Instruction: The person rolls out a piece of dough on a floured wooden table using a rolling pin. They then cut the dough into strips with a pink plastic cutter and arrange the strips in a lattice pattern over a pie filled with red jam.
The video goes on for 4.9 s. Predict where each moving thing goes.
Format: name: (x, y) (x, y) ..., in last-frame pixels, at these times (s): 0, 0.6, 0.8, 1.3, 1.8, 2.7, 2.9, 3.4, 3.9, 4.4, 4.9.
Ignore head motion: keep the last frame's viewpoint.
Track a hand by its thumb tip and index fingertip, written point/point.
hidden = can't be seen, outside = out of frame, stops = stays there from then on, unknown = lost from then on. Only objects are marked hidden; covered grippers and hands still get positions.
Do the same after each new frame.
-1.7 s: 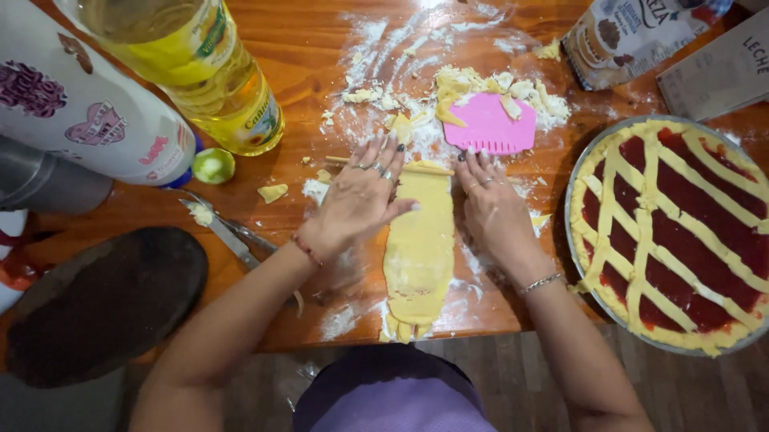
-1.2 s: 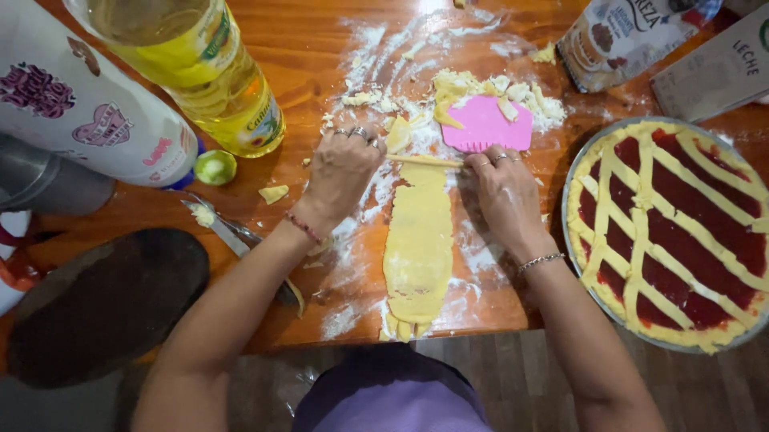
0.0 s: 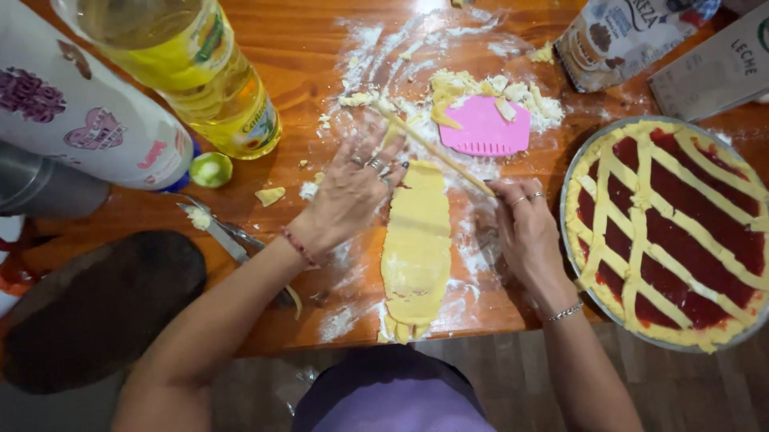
thin wooden rolling stick: (435, 150) (431, 162) (433, 158) (422, 200) (421, 202) (421, 239) (418, 244) (416, 269) (423, 276) (350, 198) hidden
pink plastic dough cutter: (483, 126) (483, 126) (483, 126) (483, 126) (483, 126) (483, 126) (483, 126) (483, 126) (483, 126) (471, 110) (513, 105)
left hand: (382, 187)/(406, 167) (372, 193)/(404, 181) (374, 198)/(402, 176) (395, 233)/(394, 195) (407, 255)/(394, 204) (400, 305)/(390, 233) (402, 303)/(389, 229) (396, 334)/(383, 254) (382, 298)/(380, 291) (306, 264)/(303, 258) (406, 145)/(400, 105)
right hand: (497, 205)/(491, 186) (498, 207)/(493, 192) (501, 206)/(494, 190) (467, 216)/(465, 205) (453, 236)/(456, 207) (461, 273)/(465, 230) (446, 275)/(454, 226) (448, 297)/(453, 250) (497, 210)/(481, 176) (493, 119)/(498, 119) (554, 103)/(543, 87)

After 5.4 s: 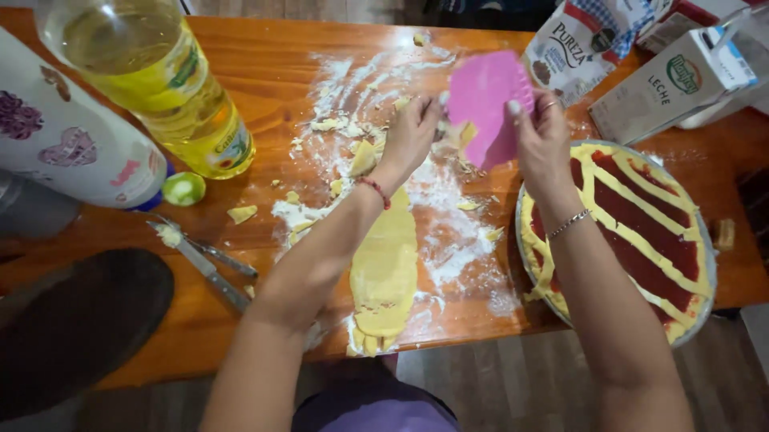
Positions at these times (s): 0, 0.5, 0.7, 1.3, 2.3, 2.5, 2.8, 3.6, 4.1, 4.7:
thin wooden rolling stick: hidden hidden hidden hidden (334, 205) (331, 208) (322, 209) (320, 219) (304, 230) (304, 230)
pink plastic dough cutter: (489, 108) (494, 79) (505, 76) (527, 73) (374, 195) (389, 191) (418, 208) (410, 314) (404, 258) (377, 230)
left hand: (437, 104)/(445, 115) (456, 113)/(458, 113) (445, 95)/(452, 100) (452, 106)/(453, 110) (332, 215)/(321, 209) (332, 212)/(320, 204) (318, 221)/(307, 207) (306, 281)/(302, 260) (334, 304)/(333, 290) (322, 319)/(322, 310)
right hand: (511, 108)/(509, 99) (517, 83)/(515, 80) (525, 85)/(523, 82) (546, 74)/(545, 75) (390, 190)/(383, 183) (409, 192)/(400, 179) (450, 217)/(442, 197) (436, 316)/(421, 292) (417, 245)/(419, 208) (382, 226)/(385, 189)

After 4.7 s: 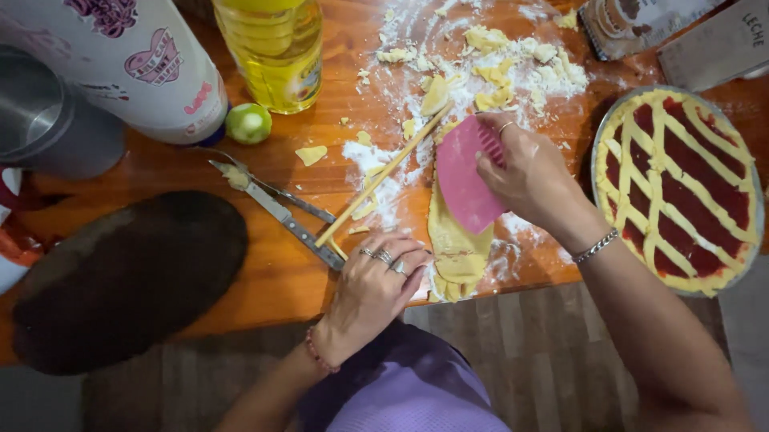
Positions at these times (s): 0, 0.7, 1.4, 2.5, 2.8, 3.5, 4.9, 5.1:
pink plastic dough cutter: (472, 174) (463, 178) (452, 190) (438, 240) (452, 211) (502, 181) (479, 177) (478, 175)
left hand: (428, 266)/(429, 256) (424, 270)/(427, 259) (418, 276)/(418, 264) (419, 267)/(415, 246) (404, 236)/(400, 200) (440, 239)/(431, 187) (429, 194)/(416, 163) (427, 195)/(417, 163)
right hand: (478, 170)/(479, 130) (465, 179)/(474, 139) (468, 186)/(480, 145) (457, 233)/(464, 195) (482, 217)/(507, 174) (516, 171)/(527, 126) (483, 173)/(487, 131) (480, 168)/(484, 126)

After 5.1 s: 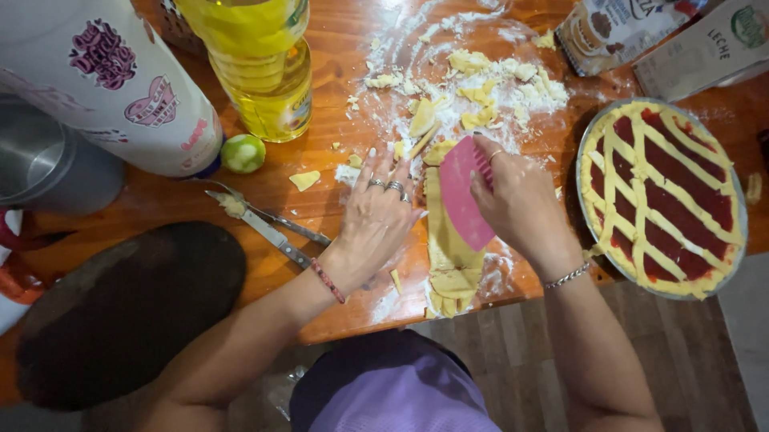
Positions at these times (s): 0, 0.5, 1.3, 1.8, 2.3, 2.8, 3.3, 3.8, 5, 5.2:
pink plastic dough cutter: (469, 192) (467, 189) (460, 195) (468, 213) (498, 208) (486, 193) (481, 190) (490, 219) (498, 192) (497, 203)
right hand: (470, 185)/(472, 146) (471, 180)/(472, 141) (467, 189)/(472, 149) (477, 215)/(494, 183) (508, 212)/(529, 178) (487, 182)/(488, 148) (481, 180)/(483, 147) (496, 228)/(517, 203) (499, 185)/(500, 154) (502, 196)/(507, 164)

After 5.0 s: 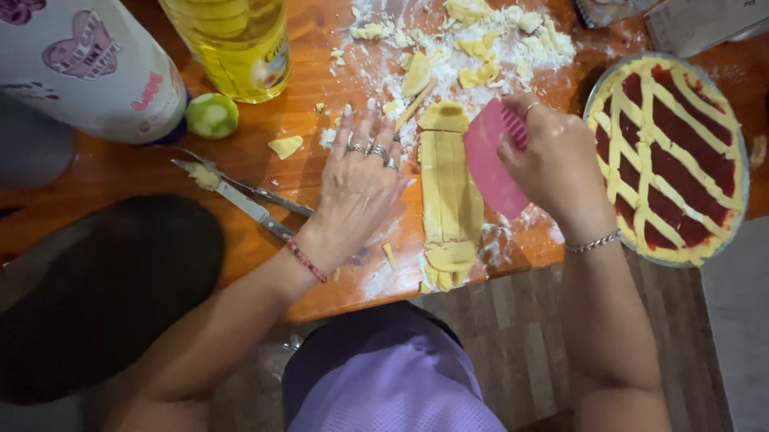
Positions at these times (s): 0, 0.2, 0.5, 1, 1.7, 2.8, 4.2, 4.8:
pink plastic dough cutter: (497, 157) (496, 170) (507, 204) (562, 154) (518, 124) stops
straight dough strip: (430, 186) (430, 186) (430, 186) (430, 186) (430, 186) (430, 186) (444, 192) (457, 193)
rounded dough end piece: (443, 118) (443, 118) (443, 118) (443, 118) (448, 116) (449, 90) (458, 98) (458, 98)
left hand: (407, 178)/(398, 145) (408, 175)/(396, 146) (409, 175)/(398, 144) (411, 173)/(409, 148) (428, 134)/(425, 139) (428, 133)/(420, 136) (442, 195)/(429, 188) (455, 214)/(452, 208)
right hand: (499, 149)/(500, 114) (502, 161)/(508, 125) (513, 211)/(537, 189) (574, 155)/(612, 120) (486, 141)/(479, 123) (474, 121)/(464, 106) (475, 173)/(465, 168) (489, 165)/(477, 158)

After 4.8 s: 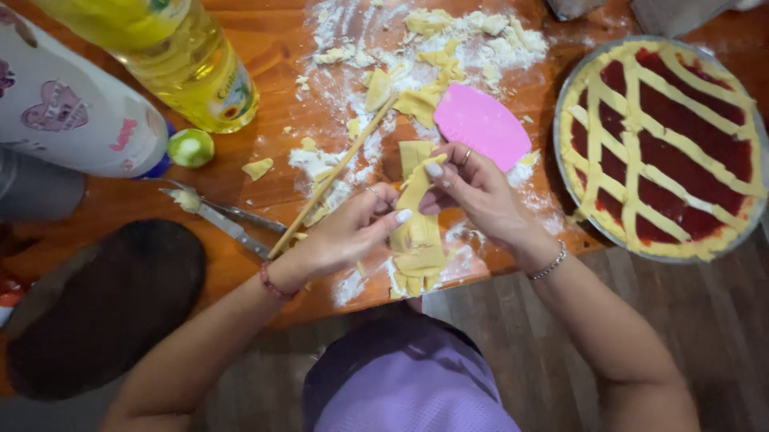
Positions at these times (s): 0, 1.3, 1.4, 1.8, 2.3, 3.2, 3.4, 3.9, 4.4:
straight dough strip: (410, 198) (713, 198) (711, 195) (703, 191) (697, 188) (699, 183) (699, 181) (677, 182) (694, 190)
left hand: (404, 219)/(405, 214) (738, 230)/(719, 218) (734, 228)/(717, 214) (722, 219)/(711, 208) (699, 209)/(695, 191) (768, 291)/(738, 250) outside/(750, 248) outside/(758, 234) (744, 132)/(738, 124)
right hand: (431, 170)/(424, 163) (767, 157)/(751, 158) (764, 156)/(747, 157) (754, 149)/(735, 151) (756, 141)/(738, 143) (734, 140)/(729, 144) (724, 137)/(718, 141) (714, 132)/(716, 131) (732, 146)/(737, 138)

